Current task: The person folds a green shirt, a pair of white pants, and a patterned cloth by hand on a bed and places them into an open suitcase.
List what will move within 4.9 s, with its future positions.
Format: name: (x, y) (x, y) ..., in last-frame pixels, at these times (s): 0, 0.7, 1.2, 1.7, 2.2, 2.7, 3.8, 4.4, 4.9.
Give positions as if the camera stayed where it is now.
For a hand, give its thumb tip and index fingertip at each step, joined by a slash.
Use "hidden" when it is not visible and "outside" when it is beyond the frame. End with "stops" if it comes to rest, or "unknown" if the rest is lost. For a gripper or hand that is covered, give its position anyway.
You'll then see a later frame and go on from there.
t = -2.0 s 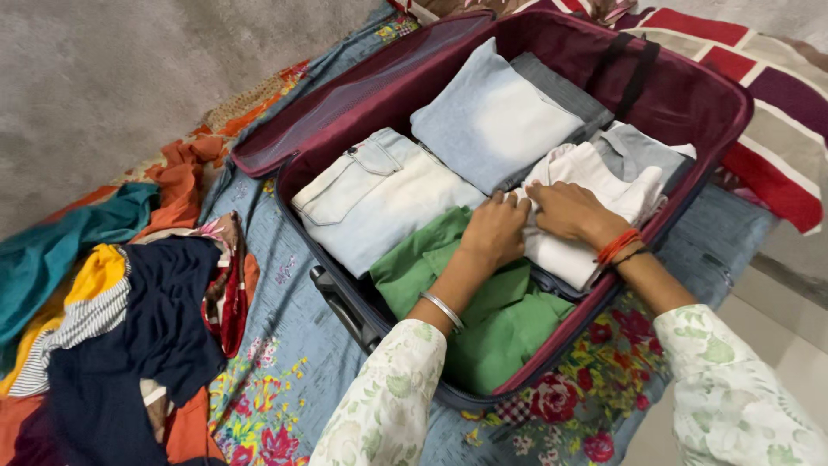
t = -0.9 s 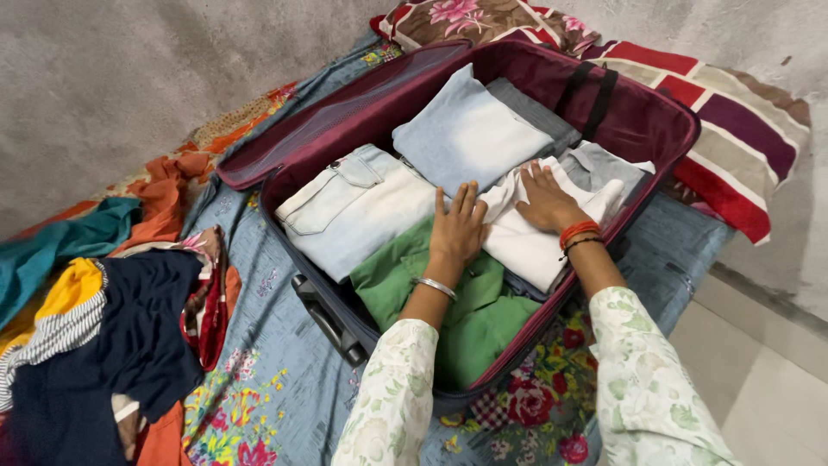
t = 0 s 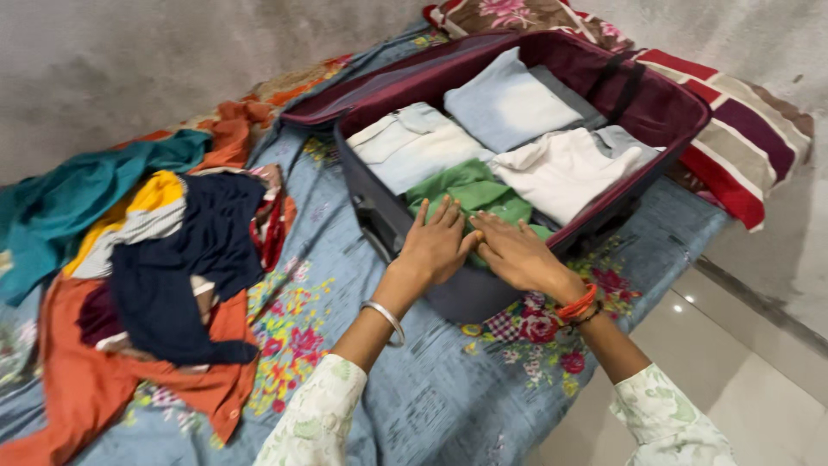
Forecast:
patterned patchwork cloth: (114, 328) (114, 328) (114, 328) (114, 328) (146, 345) (177, 367) (226, 438) (220, 383) (221, 401)
navy blue garment: (188, 259) (188, 259) (213, 264) (211, 260) (200, 257) stops
left hand: (477, 238)/(461, 212) (295, 359)/(262, 331) (255, 410)/(227, 384) (229, 390)/(206, 376) (230, 351)/(224, 347) (273, 401)/(271, 385) outside outside outside
right hand: (481, 249)/(475, 219) (305, 372)/(292, 324) (257, 373)/(252, 345) (303, 328)/(308, 318) (310, 368)/(305, 336) (317, 369)/(307, 361) (313, 364)/(314, 338) (358, 265)/(363, 260) (338, 337)/(330, 328)

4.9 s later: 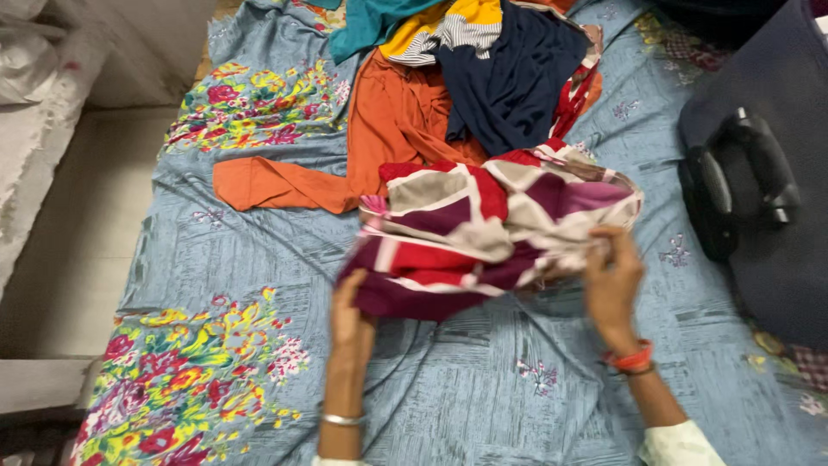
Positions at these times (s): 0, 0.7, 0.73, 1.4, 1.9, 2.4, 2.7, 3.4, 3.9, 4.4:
patterned patchwork cloth: (481, 233) (505, 241) (506, 241) (493, 231) (530, 34) (480, 184) (478, 208) (473, 221) (464, 204) (468, 198)
left hand: (352, 273)/(360, 263) (456, 292)/(479, 273) (455, 290)/(479, 271) (355, 241)/(357, 237) (282, 23)/outside (292, 268)/(288, 252) (307, 308)/(301, 290) (282, 317)/(304, 287) (450, 279)/(462, 260) (469, 285)/(463, 250)
right hand: (596, 246)/(593, 232) (498, 293)/(545, 270) (504, 283)/(548, 261) (659, 272)/(663, 247) (827, 23)/outside (721, 268)/(715, 213) (663, 286)/(694, 267) (700, 288)/(696, 273) (469, 273)/(461, 241) (469, 271)/(472, 233)

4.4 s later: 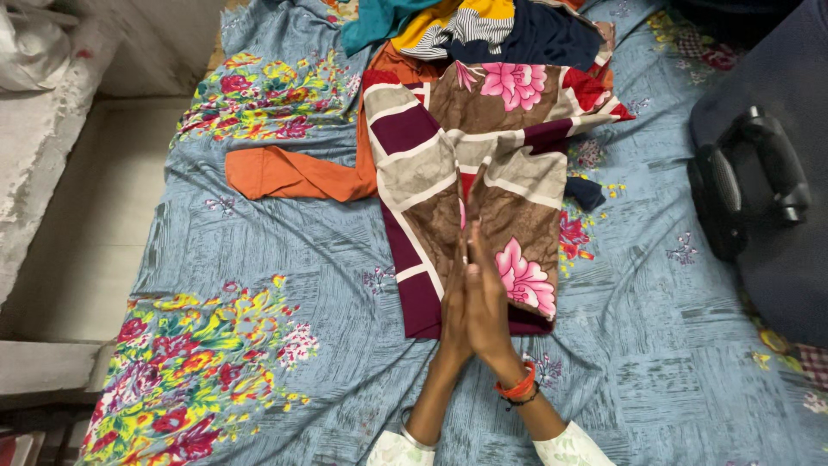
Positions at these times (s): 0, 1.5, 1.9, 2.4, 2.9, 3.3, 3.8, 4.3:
patterned patchwork cloth: (474, 194) (513, 226) (489, 222) (500, 226) (463, 204) (472, 215) (467, 212) (470, 191)
left hand: (474, 281)/(468, 247) (452, 333)/(460, 322) (407, 227)/(397, 221) (430, 128)/(425, 128) (312, 189)/(314, 180) (315, 178)/(306, 170) (326, 174)/(322, 167) (345, 125)/(345, 124)
right hand: (473, 267)/(478, 230) (656, 267)/(647, 239) (590, 230)/(582, 218) (543, 150)/(549, 133) (423, 109)/(407, 58) (343, 199)/(321, 167) (453, 90)/(448, 87) (465, 38)/(468, 14)

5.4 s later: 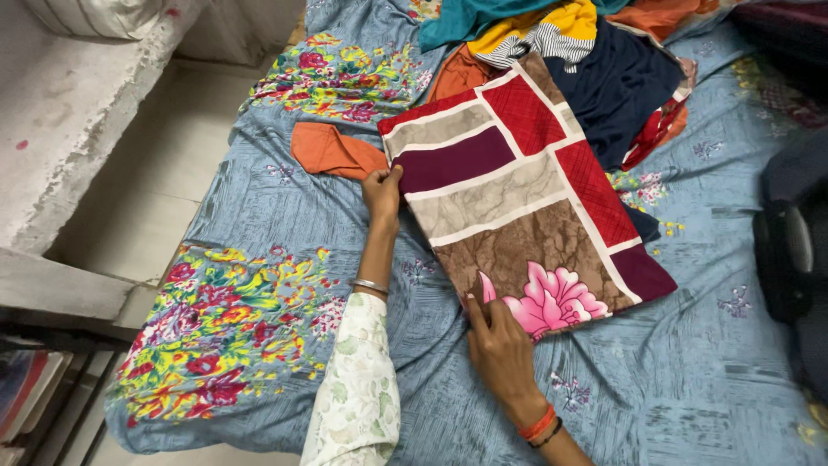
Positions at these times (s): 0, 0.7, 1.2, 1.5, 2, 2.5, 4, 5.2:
patterned patchwork cloth: (517, 207) (518, 199) (502, 197) (499, 202) (506, 211) (551, 305) (503, 237) (507, 243)
left hand: (400, 167)/(399, 173) (401, 158)/(375, 133) (487, 231)/(472, 196) (523, 271)/(512, 224) (495, 342)/(516, 307) (568, 439)/(569, 444) (415, 245)/(402, 241) (397, 233)/(391, 233)
right hand: (474, 331)/(471, 296) (469, 333)/(469, 296) (573, 286)/(595, 250) (636, 275)/(660, 259) (661, 284)/(670, 271) (805, 333)/(777, 330) (565, 168)/(573, 148) (536, 163)/(538, 149)

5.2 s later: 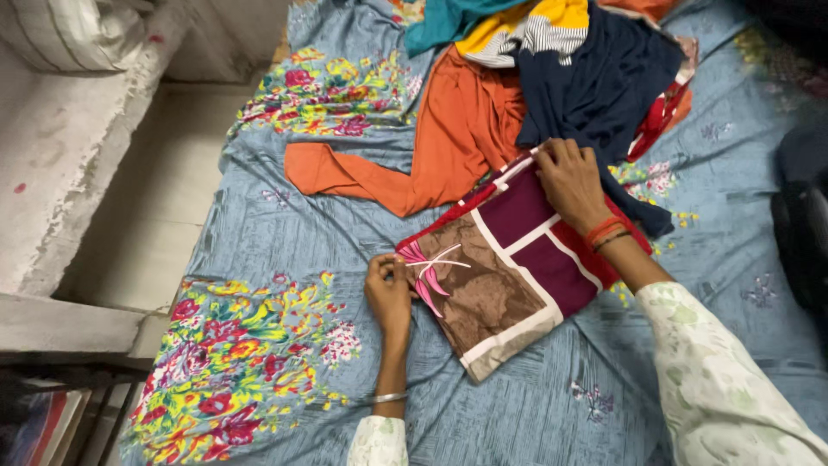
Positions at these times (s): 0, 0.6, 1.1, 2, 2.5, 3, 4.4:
left hand: (401, 257)/(395, 257) (474, 341)/(454, 352) (474, 354)/(461, 359) (483, 377)/(470, 379) (473, 381)/(464, 381) (497, 289)/(470, 256) (471, 283)/(449, 247)
right hand: (538, 174)/(539, 159) (546, 308)/(538, 291) (542, 305)/(537, 287) (542, 302)/(540, 286) (541, 303)/(537, 286) (522, 281)/(516, 241) (506, 224)/(500, 196)

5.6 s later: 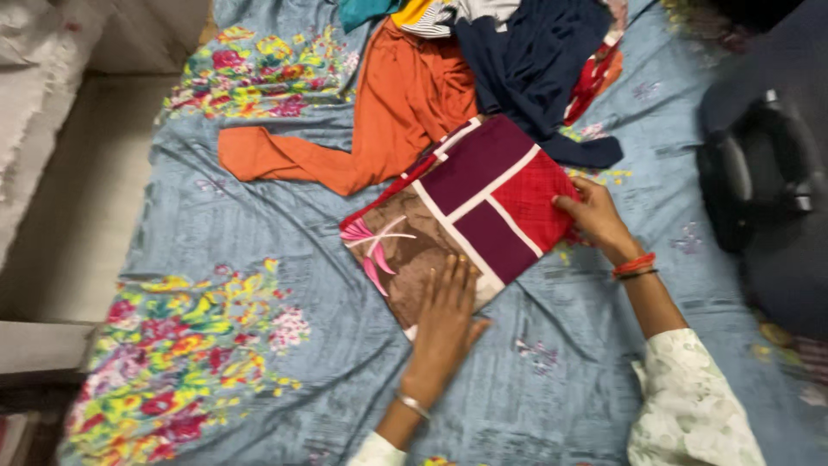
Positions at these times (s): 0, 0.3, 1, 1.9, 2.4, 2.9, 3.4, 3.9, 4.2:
patterned patchwork cloth: (459, 223) (506, 231) (547, 292) (481, 284) (484, 283) (478, 287) stops
left hand: (490, 320)/(472, 264) (457, 320)/(475, 278) (558, 256)/(540, 216) (448, 269)/(440, 238) (444, 323)/(420, 276) (431, 329)/(412, 286) (502, 305)/(474, 255) (547, 369)/(544, 309) (535, 351)/(529, 305)
right hand: (557, 195)/(558, 175) (630, 240)/(631, 235) (666, 335)/(648, 291) (499, 334)/(501, 287) (487, 343)/(494, 287) (494, 333)/(496, 287) (499, 244)/(494, 209) (515, 224)/(523, 231) (509, 222)/(519, 215)

